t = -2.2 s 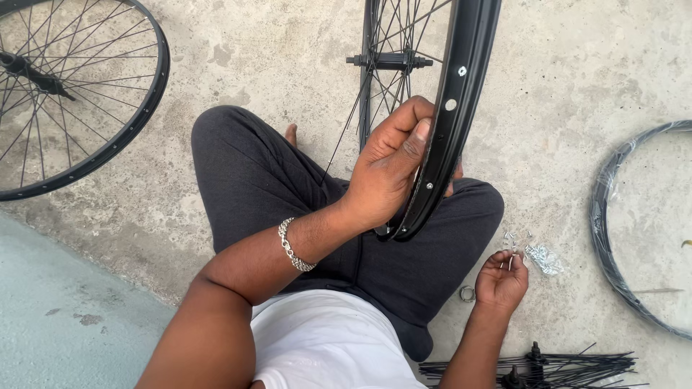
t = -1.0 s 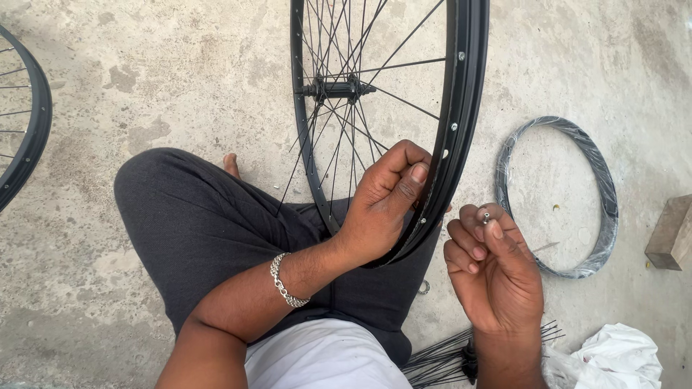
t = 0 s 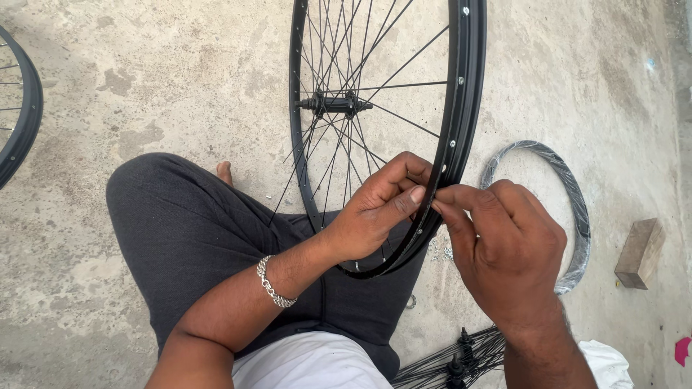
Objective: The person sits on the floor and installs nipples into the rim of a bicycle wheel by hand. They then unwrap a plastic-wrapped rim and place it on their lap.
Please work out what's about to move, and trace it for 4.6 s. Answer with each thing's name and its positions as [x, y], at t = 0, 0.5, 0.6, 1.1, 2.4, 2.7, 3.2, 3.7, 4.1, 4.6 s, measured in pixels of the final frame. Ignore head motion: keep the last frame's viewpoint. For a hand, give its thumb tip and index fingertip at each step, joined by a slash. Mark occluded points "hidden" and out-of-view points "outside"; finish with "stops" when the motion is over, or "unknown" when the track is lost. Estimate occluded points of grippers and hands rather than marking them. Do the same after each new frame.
left hand: [421, 189]/[436, 189] [422, 185]/[429, 204] [415, 189]/[431, 189] [420, 188]/[436, 198] [414, 189]/[433, 190] [418, 185]/[436, 195] [418, 187]/[437, 191] [422, 187]/[439, 198] stops

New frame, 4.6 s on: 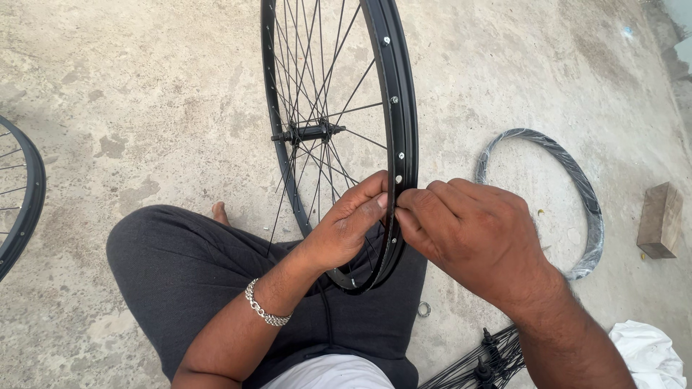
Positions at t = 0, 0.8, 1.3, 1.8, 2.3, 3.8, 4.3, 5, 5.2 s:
black spoked bicycle wheel: [333, 133] [334, 133] [337, 135] [331, 145] [333, 140] [337, 154] [345, 151] stops
small silver spoke nipple: [397, 203] [398, 205] [399, 207] [391, 201] [404, 177] [408, 182] [406, 180] [373, 180] [374, 180]
small silver spoke nipple: hidden hidden hidden hidden [425, 259] [426, 230] [426, 232] [408, 257] [394, 252]
left hand: [389, 194]/[409, 199] [385, 196]/[405, 199] [386, 197]/[401, 202] [375, 216]/[390, 192] [380, 247]/[381, 228] [388, 250]/[395, 240] [391, 241]/[395, 233] [375, 237]/[382, 237] [376, 238]/[382, 239]
right hand: [400, 216]/[410, 201] [393, 218]/[405, 201] [390, 291]/[392, 305] [362, 351]/[355, 349] [429, 263]/[418, 252] [428, 230]/[419, 231] [427, 234]/[415, 229] [406, 265]/[414, 256] [391, 260]/[401, 252]

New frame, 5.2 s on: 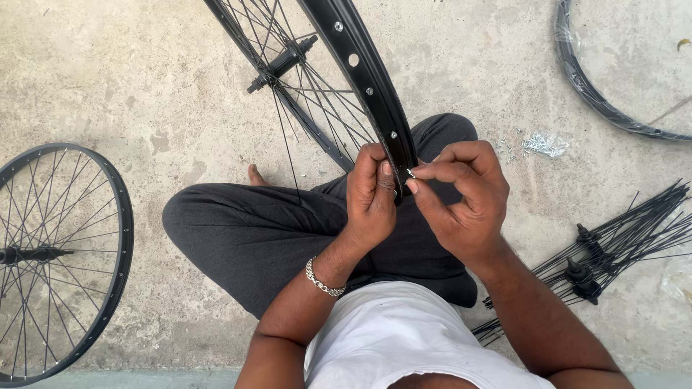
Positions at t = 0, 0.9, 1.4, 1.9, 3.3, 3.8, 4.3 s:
black spoked bicycle wheel: [314, 67] [303, 71] [302, 75] [311, 71] [314, 63] [316, 75] [316, 76]
small silver spoke nipple: [369, 91] [368, 92] [386, 90] hidden hidden hidden hidden
small silver spoke nipple: [411, 173] [397, 173] [405, 174] [411, 168] [420, 161] hidden hidden
left hand: [389, 161]/[399, 159] [387, 162]/[398, 157] [392, 160]/[406, 147] [399, 158]/[414, 148] [407, 153]/[419, 150] [402, 154]/[423, 150] [402, 151]/[422, 156]
right hand: [410, 183]/[419, 172] [399, 176]/[404, 164] [402, 177]/[409, 164] [411, 166]/[418, 167] [423, 162]/[426, 156] [411, 180]/[434, 157] [382, 221]/[403, 177]

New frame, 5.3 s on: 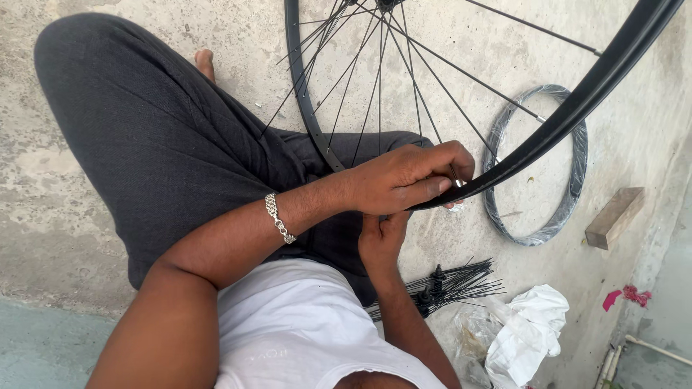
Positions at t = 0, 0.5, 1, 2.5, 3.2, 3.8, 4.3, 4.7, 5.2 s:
black spoked bicycle wheel: [443, 43] [424, 29] [445, 38] [420, 38] [437, 38] [441, 63] [443, 48] [471, 59] [479, 23]
left hand: [449, 186]/[465, 177] [482, 175]/[469, 180] [367, 37]/outside [321, 89]/[318, 58] [445, 138]/[450, 129] [450, 160]/[451, 166] [408, 158]/[419, 173] [421, 130]/[428, 151] [406, 109]/[413, 137]
right hand: [373, 204]/[382, 193] [382, 197]/[403, 177] [388, 166]/[409, 155] [394, 155]/[413, 139] [405, 169]/[433, 141] [398, 188]/[428, 165] [454, 186]/[457, 178] [442, 181]/[443, 179] [441, 180]/[441, 181]

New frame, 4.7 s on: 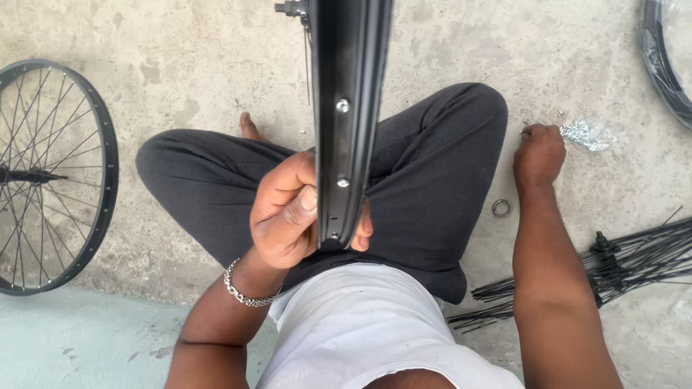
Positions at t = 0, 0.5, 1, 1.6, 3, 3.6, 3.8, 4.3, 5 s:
black spoked bicycle wheel: [344, 76] [286, 61] [285, 64] [232, 96] [180, 111] [175, 117] [183, 112] [181, 104] [218, 83]
small silver spoke nipple: hidden hidden hidden [510, 150] [279, 242] [269, 250] [266, 257] [262, 255] [268, 254]
left hand: [308, 189]/[337, 201] [266, 185]/[297, 204] [270, 209]/[294, 223] [269, 206]/[302, 216] [260, 220]/[286, 230] [258, 238]/[282, 229] [263, 239]/[289, 237] [257, 234]/[280, 242] [288, 218]/[323, 230]
right hand: [527, 135]/[527, 133] [525, 134]/[527, 135] [520, 146]/[519, 140] [523, 144]/[510, 143] [286, 250]/[281, 244] [272, 253]/[272, 252] [276, 260]/[266, 261] [270, 261]/[265, 259] [279, 260]/[269, 256]

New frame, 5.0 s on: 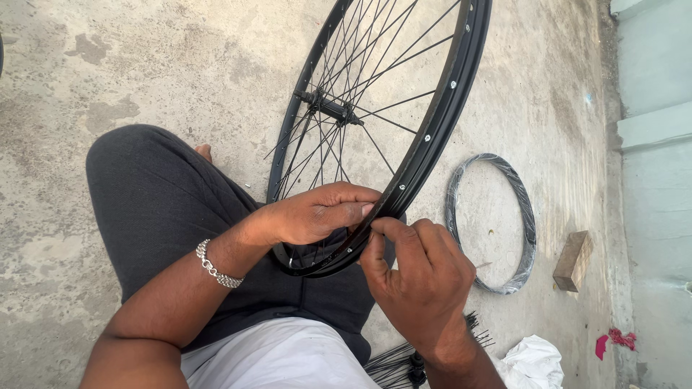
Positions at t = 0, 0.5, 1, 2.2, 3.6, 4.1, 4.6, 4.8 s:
small silver spoke nipple: [372, 225] [373, 223] [371, 223] [370, 220] [371, 213] [415, 181] hidden hidden
left hand: [368, 210]/[381, 227] [370, 211]/[381, 223] [367, 210]/[391, 222] [368, 203]/[389, 215] [364, 199]/[383, 211] [416, 159]/[431, 187] [366, 189]/[365, 162] [363, 192]/[359, 162]
right hand: [376, 231]/[382, 223] [372, 230]/[385, 226] [370, 230]/[386, 220] [325, 318]/[322, 313] [287, 288]/[304, 248] [302, 263]/[315, 251] [347, 252]/[357, 240] [355, 246]/[365, 239]

